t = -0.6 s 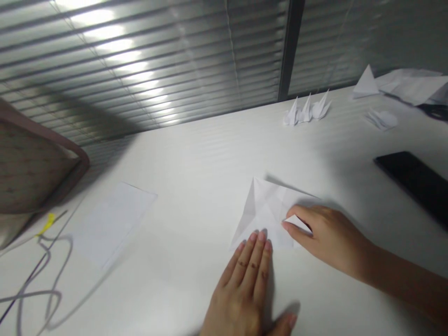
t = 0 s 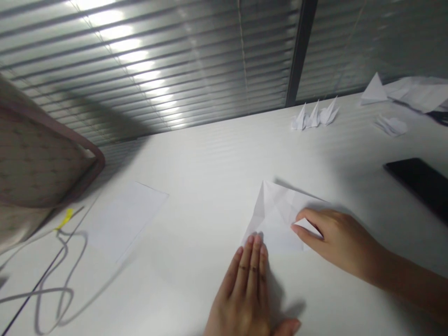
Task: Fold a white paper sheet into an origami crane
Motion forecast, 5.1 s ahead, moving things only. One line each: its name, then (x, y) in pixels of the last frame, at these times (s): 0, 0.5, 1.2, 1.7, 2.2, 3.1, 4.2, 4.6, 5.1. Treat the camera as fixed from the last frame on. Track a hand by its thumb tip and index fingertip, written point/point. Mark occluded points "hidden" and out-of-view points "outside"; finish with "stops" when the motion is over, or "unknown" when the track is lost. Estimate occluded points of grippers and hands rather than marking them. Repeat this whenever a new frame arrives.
creased white origami paper: (284, 218) (283, 220) (274, 223) (254, 219) (251, 220) (254, 222) (254, 222) (248, 221) (248, 221)
left hand: (300, 327)/(266, 254) (238, 284)/(241, 260) (261, 282)/(264, 235) (256, 269)/(263, 245) (257, 262)/(270, 248) (245, 241)/(235, 256) (244, 240)/(239, 253) (245, 246)/(261, 231) (257, 257)/(279, 240)
right hand: (296, 225)/(298, 226) (297, 226)/(299, 228) (306, 230)/(303, 236) (304, 222)/(291, 224) (294, 229)/(291, 233) (290, 222)/(299, 231) (288, 220)/(302, 229) (288, 220)/(299, 228) (288, 218)/(302, 225)

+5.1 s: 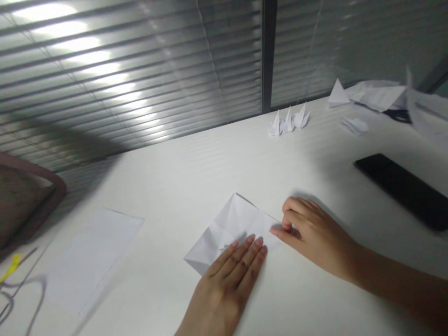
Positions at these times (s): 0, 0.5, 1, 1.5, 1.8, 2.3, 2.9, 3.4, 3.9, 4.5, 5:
left hand: (246, 279)/(268, 255) (244, 280)/(268, 254) (244, 280)/(268, 255) (241, 278)/(268, 254) (243, 279)/(268, 252) (241, 283)/(267, 255) (242, 284)/(266, 255) (243, 286)/(267, 257) (274, 300)/(272, 252) (295, 298)/(277, 249) (292, 295)/(275, 247)
right hand: (275, 228)/(289, 234) (276, 228)/(291, 234) (281, 226)/(296, 232) (292, 216)/(294, 224) (289, 222)/(292, 234) (289, 222)/(293, 234) (287, 231)/(291, 234) (288, 229)/(292, 234) (288, 230)/(291, 234) (288, 226)/(292, 233) (292, 216)/(293, 223)

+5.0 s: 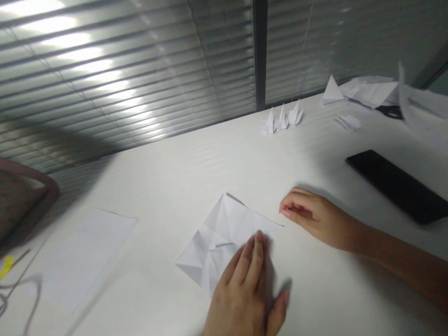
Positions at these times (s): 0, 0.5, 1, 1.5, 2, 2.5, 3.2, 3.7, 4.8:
creased white origami paper: (227, 240) (228, 241) (235, 234) stops
left hand: (283, 291)/(267, 244) (285, 288)/(267, 244) (276, 291)/(276, 248) (285, 290)/(285, 248) (285, 296)/(280, 249) (292, 296)/(283, 249) (292, 298)/(285, 252) (288, 295)/(286, 248) (295, 297)/(284, 250)
right hand: (284, 213)/(284, 221) (279, 220)/(279, 230) (278, 223)/(267, 220) (281, 236)/(263, 223) (282, 236)/(263, 223) (284, 242)/(262, 222) (288, 241)/(262, 223) (290, 234)/(263, 223) (291, 238)/(263, 224)

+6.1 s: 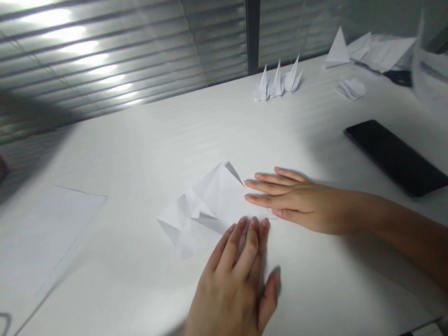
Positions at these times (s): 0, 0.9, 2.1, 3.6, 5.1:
creased white origami paper: (217, 213) (217, 212) (216, 212) (216, 214) (210, 222)
left hand: (276, 272)/(268, 226) (275, 271)/(268, 226) (275, 273)/(267, 227) (294, 273)/(274, 231) (227, 289)/(239, 244)
right hand: (276, 211)/(247, 200) (273, 215)/(246, 196) (272, 216)/(248, 194) (272, 217)/(246, 196) (268, 217)/(243, 197)

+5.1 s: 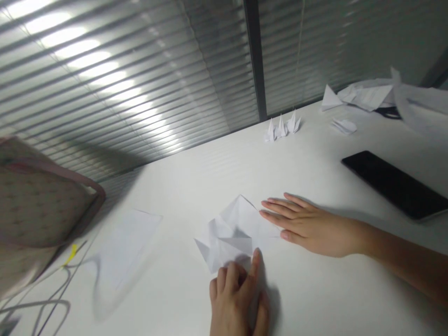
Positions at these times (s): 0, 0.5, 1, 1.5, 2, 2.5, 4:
creased white origami paper: (236, 234) (237, 231) (240, 233) (240, 232) (240, 233) (238, 233) (261, 227)
left hand: (250, 294)/(257, 252) (233, 250)/(226, 228) (233, 246)/(231, 233) (231, 244)/(233, 237) (231, 243)/(234, 237) (244, 271)/(246, 245) (241, 274)/(257, 251)
right hand: (282, 234)/(260, 216) (272, 257)/(248, 230) (276, 261)/(252, 251) (267, 265)/(249, 258) (267, 272)/(253, 263) (281, 254)/(255, 241) (277, 234)/(282, 241)

